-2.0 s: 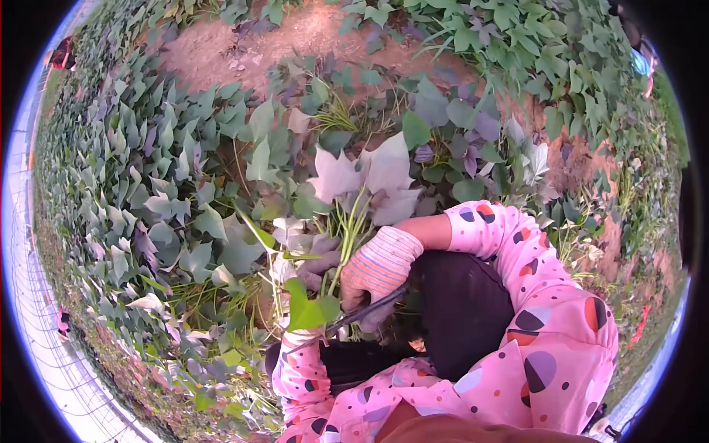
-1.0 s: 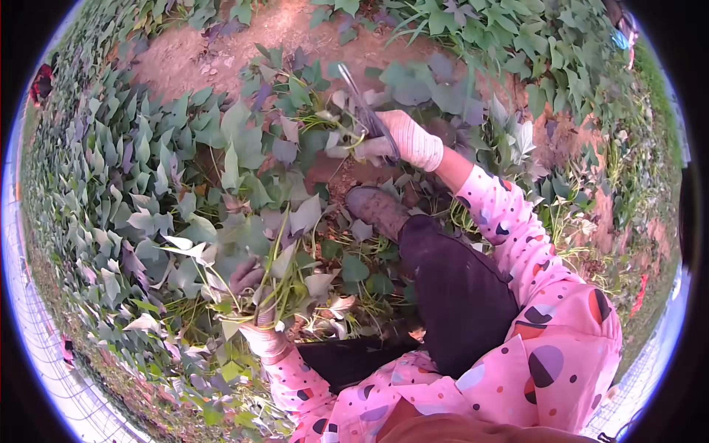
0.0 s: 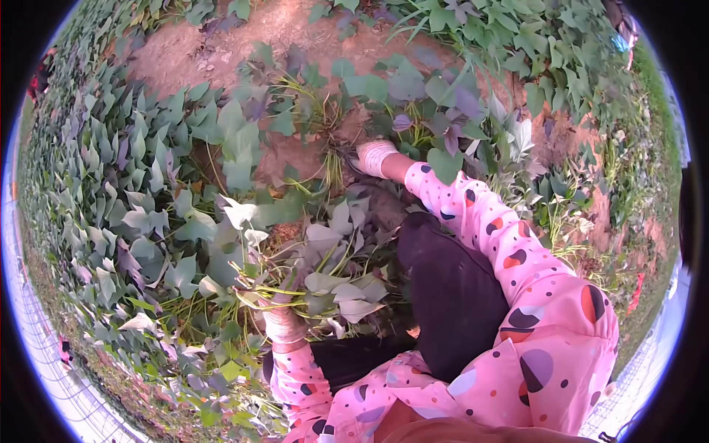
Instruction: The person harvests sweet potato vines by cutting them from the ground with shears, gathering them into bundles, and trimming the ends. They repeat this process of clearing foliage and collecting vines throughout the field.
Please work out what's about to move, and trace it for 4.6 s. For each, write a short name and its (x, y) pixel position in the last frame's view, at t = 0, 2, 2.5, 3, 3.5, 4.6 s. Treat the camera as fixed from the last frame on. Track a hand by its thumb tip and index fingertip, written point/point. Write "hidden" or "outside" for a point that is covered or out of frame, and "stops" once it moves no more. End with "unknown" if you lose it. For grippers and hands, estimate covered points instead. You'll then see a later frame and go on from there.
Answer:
dark metal shears: (348, 158) (306, 120) (311, 108) (319, 101) (249, 193) (342, 106)
bundle of sweet potato vine cuttings: (305, 271) (299, 261) (296, 256) (285, 260) (237, 229) (236, 347)
left hand: (295, 283)/(290, 272) (314, 291)/(307, 269) (311, 274)/(304, 261) (279, 278)/(281, 267) (264, 242)/(245, 211) (240, 371)/(233, 364)
right hand: (354, 160)/(368, 158) (323, 125)/(325, 124) (322, 122)/(324, 117) (320, 113)/(328, 106) (266, 221)/(265, 203) (348, 116)/(355, 107)

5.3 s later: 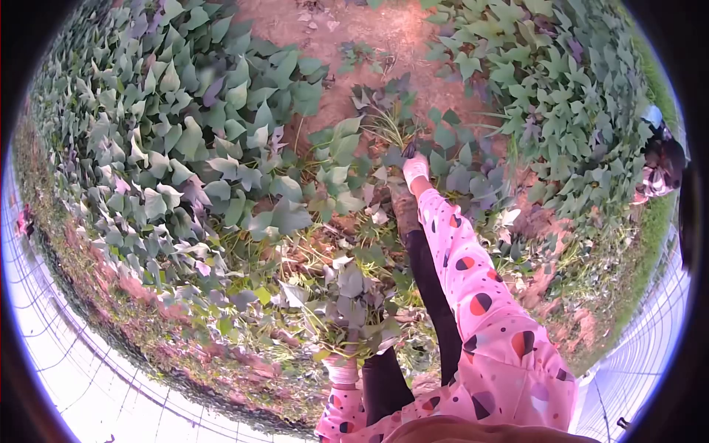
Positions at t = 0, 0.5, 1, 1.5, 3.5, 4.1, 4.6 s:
dark metal shears: (410, 148) (575, 348) hidden hidden (220, 32) (290, 18) (185, 80)
bundle of sweet potato vine cuttings: (347, 310) (450, 309) (72, 108) hidden (156, 150) (164, 158) (144, 152)
left hand: (357, 335)/(342, 326) (484, 337)/(500, 324) (30, 134)/(106, 78) unknown
right hand: (406, 155)/(407, 157) (547, 379)/(559, 338) unknown

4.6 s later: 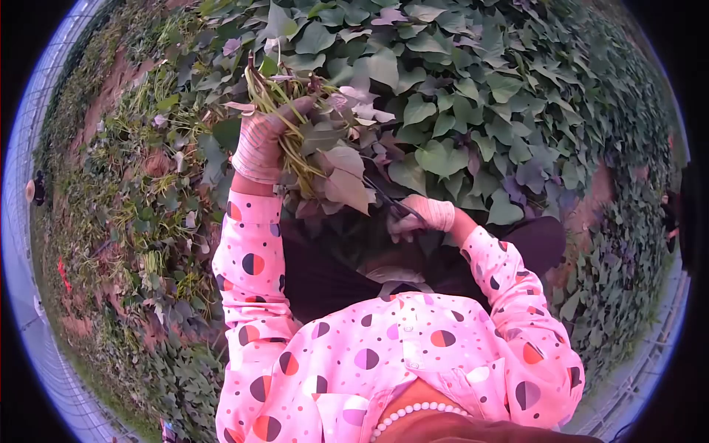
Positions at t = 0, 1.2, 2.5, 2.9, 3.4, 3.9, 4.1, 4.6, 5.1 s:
dark metal shears: (388, 197) (480, 120) (490, 108) (471, 115) (465, 110) (457, 120) (458, 123) (461, 146) (527, 107)
bundle of sweet potato vine cuttings: (310, 133) (398, 190) (409, 172) (410, 168) (409, 165) (405, 166) (407, 167) (413, 176) (173, 408)
left hand: (300, 110)/(306, 102) (402, 173)/(406, 144) (382, 167)/(399, 134) (398, 166)/(397, 145) (392, 151)/(390, 137) (396, 153)/(396, 137) (412, 162)/(407, 137) (439, 188)/(431, 148) (146, 439)/(132, 436)
right hand: (400, 230)/(399, 235) (451, 120)/(440, 114) (459, 130)/(453, 120) (446, 140)/(438, 130) (445, 132)/(433, 128) (432, 144)/(425, 134) (431, 147)/(424, 134) (430, 171)/(420, 145) (510, 97)/(495, 90)

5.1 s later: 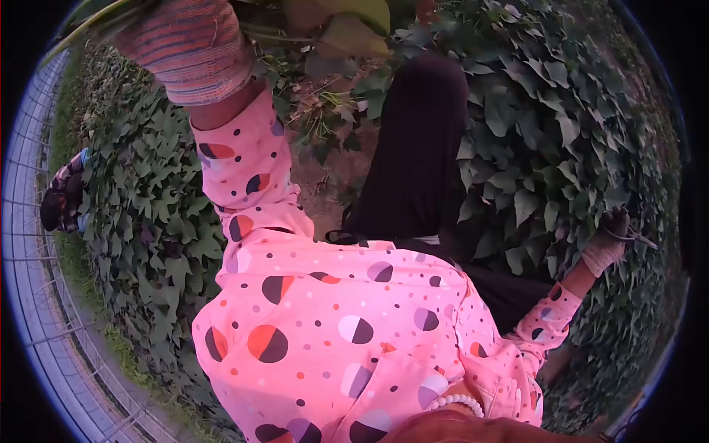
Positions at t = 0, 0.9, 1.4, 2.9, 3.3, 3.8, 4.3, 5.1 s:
dark metal shears: (625, 234) (486, 140) hidden (480, 152) (484, 157) (490, 162) (471, 138) (472, 153)
bundle of sweet potato vine cuttings: (266, 22) (282, 197) (397, 175) hidden hidden hidden hidden hidden
leafy sweet potato vine clump: hidden (455, 112) (455, 112) (452, 103) (444, 122) (452, 104) (436, 82) (417, 35)
left hand: outside (324, 153)/(320, 149) (496, 68)/(497, 67) (455, 139)/(453, 129) (462, 168)/(460, 164) (456, 119)/(456, 113) (448, 105)/(447, 102) outside
right hand: (624, 219)/(620, 209) (480, 141)/(485, 137) (524, 192)/(522, 192) (475, 149)/(474, 152) (482, 150)/(482, 153) (483, 169)/(492, 149) (473, 127)/(457, 137) (475, 142)/(464, 149)

